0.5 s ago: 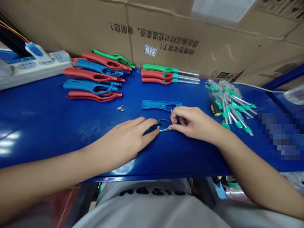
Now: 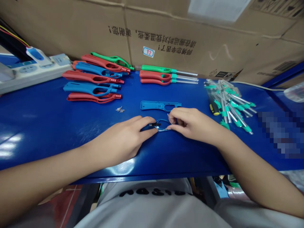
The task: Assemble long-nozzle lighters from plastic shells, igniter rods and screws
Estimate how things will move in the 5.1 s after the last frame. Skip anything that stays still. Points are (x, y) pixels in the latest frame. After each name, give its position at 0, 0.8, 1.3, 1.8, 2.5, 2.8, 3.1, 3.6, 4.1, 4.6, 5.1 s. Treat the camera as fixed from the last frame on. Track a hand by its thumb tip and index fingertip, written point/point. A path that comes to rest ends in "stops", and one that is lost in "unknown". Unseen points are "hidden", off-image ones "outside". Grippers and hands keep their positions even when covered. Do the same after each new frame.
green plastic trigger: hidden hidden hidden hidden hidden hidden (203, 96) (188, 103) (188, 107) (193, 107) (168, 118)
left hand: (144, 136)/(158, 132) (141, 137)/(157, 131) (142, 136)/(157, 130) (142, 134)/(157, 128) (144, 132)/(155, 128) (148, 134)/(155, 128) (148, 131)/(155, 127) (150, 134)/(159, 130) (151, 137)/(147, 138) (149, 132)/(147, 129) (150, 131)/(153, 123)
right hand: (168, 127)/(175, 127) (169, 128)/(174, 127) (170, 128)/(172, 129) (171, 131)/(167, 127) (220, 104)/(217, 100) (220, 103)/(218, 101) (202, 100)/(205, 96) (185, 106)/(186, 105) (188, 110)/(189, 106) (194, 111)/(199, 112) (176, 120)/(174, 122)

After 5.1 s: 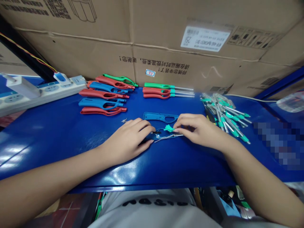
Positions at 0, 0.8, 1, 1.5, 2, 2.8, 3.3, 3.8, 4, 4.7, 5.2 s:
green plastic trigger: (169, 129) (160, 135) (159, 136) (160, 136) (159, 136) (161, 137) (159, 134) stops
left hand: (152, 141)/(155, 133) (153, 142)/(157, 135) (152, 142)/(156, 135) (152, 143)/(156, 135) (152, 143)/(159, 133) (147, 144)/(161, 136) (151, 142)/(155, 132) (148, 142)/(155, 133) (148, 142)/(156, 132) (148, 142)/(159, 137) (148, 144)/(160, 139)
right hand: (175, 130)/(174, 132) (168, 137)/(166, 138) (167, 137)/(166, 139) (168, 137)/(167, 139) (168, 138)/(167, 140) (170, 139)/(166, 139) (169, 138)/(168, 138) (166, 136)/(167, 137) (166, 141)/(163, 138) (168, 139)/(170, 138) (170, 139)/(171, 140)

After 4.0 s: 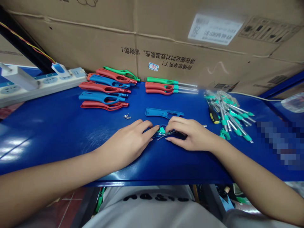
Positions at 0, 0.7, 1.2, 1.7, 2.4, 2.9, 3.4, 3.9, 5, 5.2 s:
left hand: (150, 138)/(158, 128) (151, 138)/(162, 134) (151, 140)/(162, 136) (150, 140)/(162, 135) (149, 139)/(162, 135) (150, 138)/(162, 134) (150, 138)/(161, 135) (150, 138)/(161, 135) (157, 148)/(168, 136) (157, 148)/(167, 135)
right hand: (168, 138)/(166, 134) (171, 136)/(172, 134) (173, 136)/(173, 137) (174, 136)/(173, 136) (174, 135)/(173, 134) (175, 136)/(174, 135) (174, 138)/(171, 136) (174, 135)/(173, 133) (216, 108)/(216, 109) (215, 109)/(217, 110)

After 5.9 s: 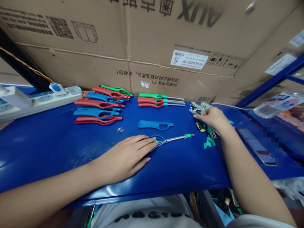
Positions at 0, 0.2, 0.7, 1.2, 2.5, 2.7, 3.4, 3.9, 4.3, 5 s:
clear gas tank with valve: hidden (198, 114) (192, 113) (154, 135) (147, 139) (148, 139) (145, 135) (144, 137) (143, 138) (144, 139)
left hand: (150, 159)/(159, 146) (150, 158)/(159, 145) (150, 158)/(160, 144) (153, 141)/(157, 136) (153, 143)/(154, 141) (153, 143)/(155, 142) (146, 133)/(148, 142) (146, 133)/(148, 143) (149, 138)/(151, 137) (150, 140)/(151, 140)
right hand: (195, 116)/(202, 119) (195, 116)/(203, 120) (191, 114)/(199, 120) (157, 143)/(161, 141) (160, 147)/(150, 132) (159, 147)/(150, 131) (158, 150)/(154, 148) (156, 143)/(157, 144) (158, 140)/(156, 142) (158, 139)/(157, 141)

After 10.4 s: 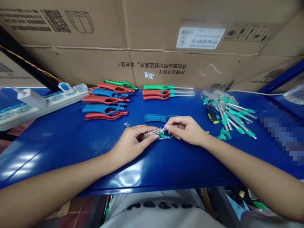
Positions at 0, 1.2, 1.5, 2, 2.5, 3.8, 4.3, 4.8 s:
left hand: (158, 136)/(161, 132) (153, 138)/(153, 136) (151, 139)/(153, 136) (151, 138)/(154, 136) (150, 137)/(153, 137) (151, 136)/(151, 138) (152, 137)/(151, 138) (151, 139)/(155, 133)
right hand: (163, 128)/(167, 132) (169, 119)/(166, 123) (169, 119)/(166, 123) (168, 122)/(165, 124) (167, 137)/(158, 136) (167, 140)/(158, 139) (167, 141)/(157, 140) (175, 134)/(171, 132)

